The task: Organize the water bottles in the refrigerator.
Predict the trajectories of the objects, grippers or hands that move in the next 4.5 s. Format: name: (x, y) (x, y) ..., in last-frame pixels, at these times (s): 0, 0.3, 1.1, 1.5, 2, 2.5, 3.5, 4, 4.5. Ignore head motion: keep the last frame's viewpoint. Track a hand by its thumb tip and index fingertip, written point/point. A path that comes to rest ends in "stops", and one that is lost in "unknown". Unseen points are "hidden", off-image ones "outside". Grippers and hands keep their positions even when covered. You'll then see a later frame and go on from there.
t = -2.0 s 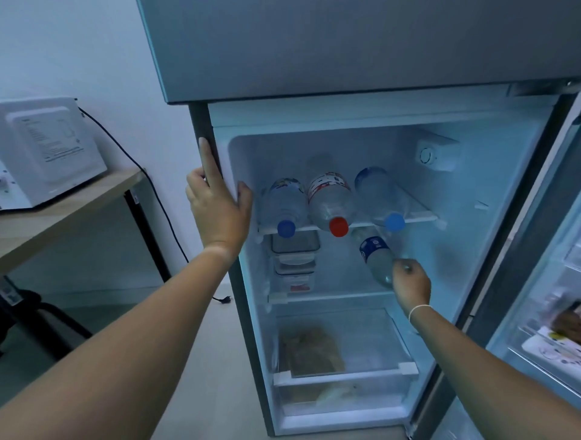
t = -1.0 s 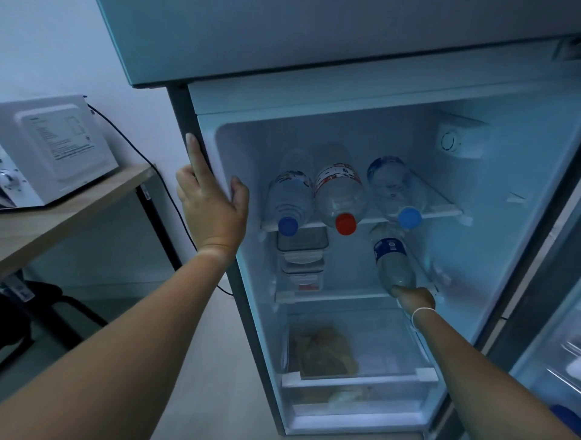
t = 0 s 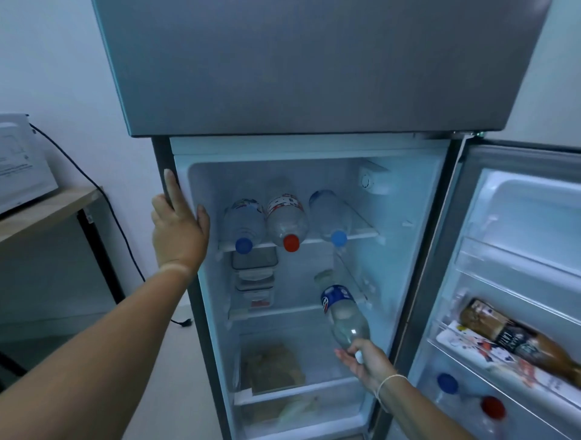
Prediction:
large white-capped bottle with blue label: (341, 310) (364, 307) (393, 246) (370, 231) (357, 215) (347, 205) stops
left hand: (200, 205)/(161, 173) (199, 209)/(162, 172) (196, 218)/(162, 173) (198, 218)/(166, 176) (199, 219)/(168, 184) (198, 222)/(165, 188) (197, 221)/(166, 186) (196, 221)/(166, 186) (207, 264)/(192, 220)
right hand: (348, 356)/(344, 344) (369, 363)/(362, 350) (398, 296)/(399, 287) (378, 265)/(375, 257) (352, 237)/(373, 233) (353, 228)/(363, 216) (330, 235)/(352, 218) (329, 243)/(354, 228) (337, 295)/(365, 272)

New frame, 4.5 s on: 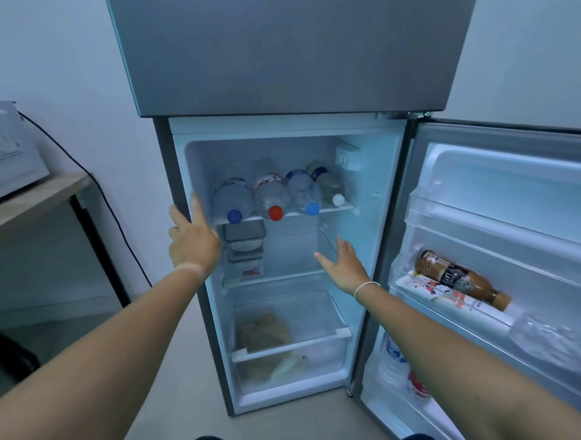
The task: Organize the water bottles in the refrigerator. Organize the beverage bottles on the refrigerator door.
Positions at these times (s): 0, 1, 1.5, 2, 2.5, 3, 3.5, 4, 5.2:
brown drink bottle with orange cap: (459, 279) (459, 279) (459, 279) (463, 278) (468, 269) (495, 289) (474, 289) (449, 341) (461, 403)
small clear bottle with pink label: (550, 343) (550, 343) (550, 343) (575, 354) outside outside (552, 385) (528, 435) outside
left hand: (205, 228)/(190, 191) (419, 278)/(423, 251) (516, 299)/(522, 281) (493, 293)/(496, 299) (490, 274)/(485, 277) (495, 289)/(511, 281) (464, 278)/(456, 266) (448, 314)/(442, 307) (468, 398)/(464, 387)
right hand: (316, 253)/(339, 235) (481, 308)/(498, 282) outside outside outside outside (571, 420)/outside outside/(555, 434) outside/(516, 428)

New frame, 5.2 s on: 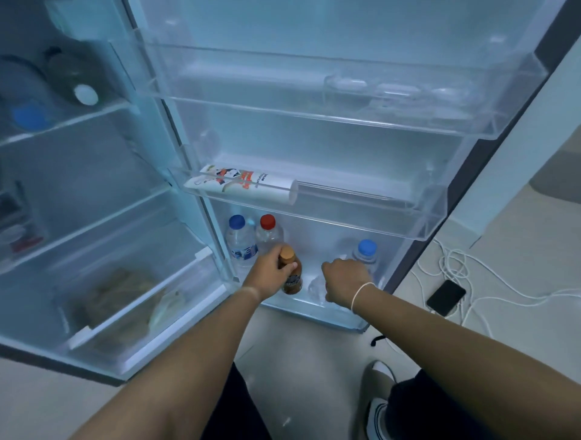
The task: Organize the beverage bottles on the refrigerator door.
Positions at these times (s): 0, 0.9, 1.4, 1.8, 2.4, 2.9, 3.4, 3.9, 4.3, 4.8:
brown drink bottle with orange cap: (290, 270) (299, 282) (298, 283) (300, 282) (296, 293) stops
small clear bottle with pink label: (320, 288) (322, 283) (323, 281) (331, 284) (331, 284) (331, 284) (329, 288) (327, 292) (324, 288) (351, 289)
small water bottle with light blue cap: (364, 261) (364, 261) (364, 261) (353, 280) (356, 281) (354, 279) (327, 292) (255, 296) (253, 291) (272, 286)
left hand: (294, 264)/(292, 256) (300, 283)/(302, 275) (301, 284)/(301, 268) (303, 280)/(302, 258) (308, 280)/(311, 254) (353, 302)/(349, 258) (343, 318)/(333, 275) (267, 310)/(252, 281) (267, 299)/(251, 270) (286, 293)/(270, 270)
right hand: (332, 281)/(331, 268) (329, 284)/(328, 281) (326, 275)/(318, 262) (362, 258)/(358, 245) (364, 260)/(366, 252) (352, 266)/(359, 253) (324, 270)/(331, 247) (324, 290)/(326, 265) (326, 289)/(322, 267) (358, 281)/(361, 266)

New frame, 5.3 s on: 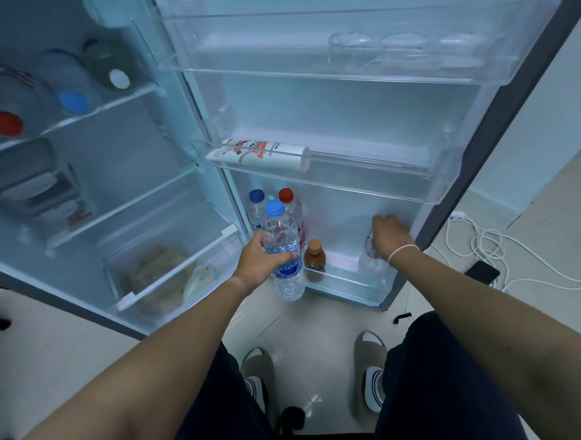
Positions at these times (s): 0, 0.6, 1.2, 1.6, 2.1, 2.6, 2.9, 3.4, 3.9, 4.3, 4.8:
brown drink bottle with orange cap: (314, 260) (314, 260) (328, 257) (347, 251) (346, 257) (346, 254) (346, 253) (344, 255) (346, 262) stops
small water bottle with light blue cap: (283, 251) (275, 246) (278, 228) (305, 225) (320, 234) (321, 230) stops
left hand: (295, 253)/(279, 232) (286, 248)/(271, 226) (289, 233)/(274, 210) (316, 232)/(302, 211) (330, 242)/(319, 224) (333, 233)/(318, 219) (332, 229)/(321, 218) (311, 228)/(303, 216) (268, 209)/(245, 204) (265, 196)/(254, 206) (266, 202)/(253, 210)
right hand: (380, 241)/(379, 231) (353, 229)/(350, 222) (330, 242)/(330, 236) (350, 243)/(348, 233) (349, 250)/(348, 240) (350, 244)/(349, 235) (349, 247)/(347, 233) (346, 247)/(343, 230) (316, 233)/(331, 207) (310, 226)/(325, 206) (312, 227)/(330, 204)

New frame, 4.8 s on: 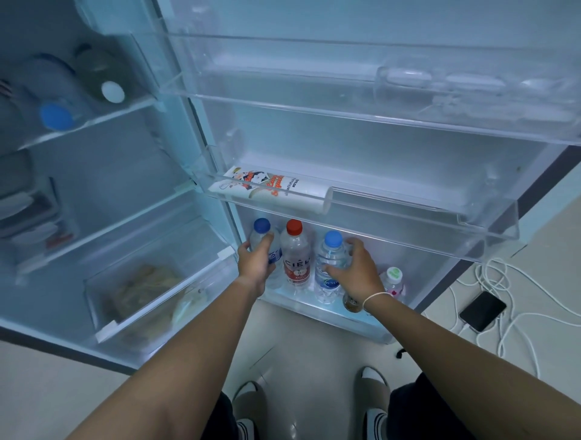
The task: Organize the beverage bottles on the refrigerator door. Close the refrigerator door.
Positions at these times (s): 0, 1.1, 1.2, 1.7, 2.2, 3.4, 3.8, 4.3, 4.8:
small water bottle with light blue cap: (330, 265) (340, 291) (340, 291) (340, 291) (340, 291) (340, 291) (340, 291) hidden hidden
small water bottle with dark blue cap: (265, 248) (269, 266) (269, 266) (269, 266) (269, 266) hidden hidden hidden hidden
gray lower refrigerator door: (359, 181) (359, 181) (359, 181) (359, 181) (347, 185) (344, 195) (327, 248) (238, 355) (126, 418)
left hand: (272, 232)/(255, 239) (260, 222)/(233, 213) (260, 222)/(232, 212) (294, 207)/(261, 186) (296, 188)/(261, 175) (307, 215)/(268, 195) (282, 322)/(241, 278) outside unknown
right hand: (322, 264)/(342, 238) (348, 284)/(369, 248) (352, 285)/(372, 251) (488, 268)/(486, 267) outside (550, 201)/(566, 182) (502, 368)/(536, 333) outside unknown

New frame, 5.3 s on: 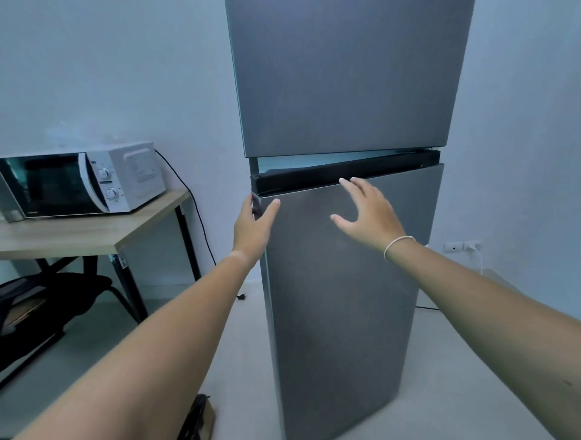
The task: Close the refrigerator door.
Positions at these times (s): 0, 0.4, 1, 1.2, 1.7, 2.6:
gray lower refrigerator door: (345, 299) (341, 281) (342, 267) (342, 264) (342, 256) (342, 261)
left hand: (278, 200)/(271, 199) (270, 190)/(258, 192) (262, 187)/(262, 188) (261, 185)/(262, 187) (260, 185)/(258, 183) (273, 194)/(254, 180)
right hand: (334, 213)/(343, 177) (332, 202)/(334, 173) (331, 192)/(327, 170) (331, 191)/(325, 169) (328, 191)/(323, 166) (329, 196)/(329, 167)

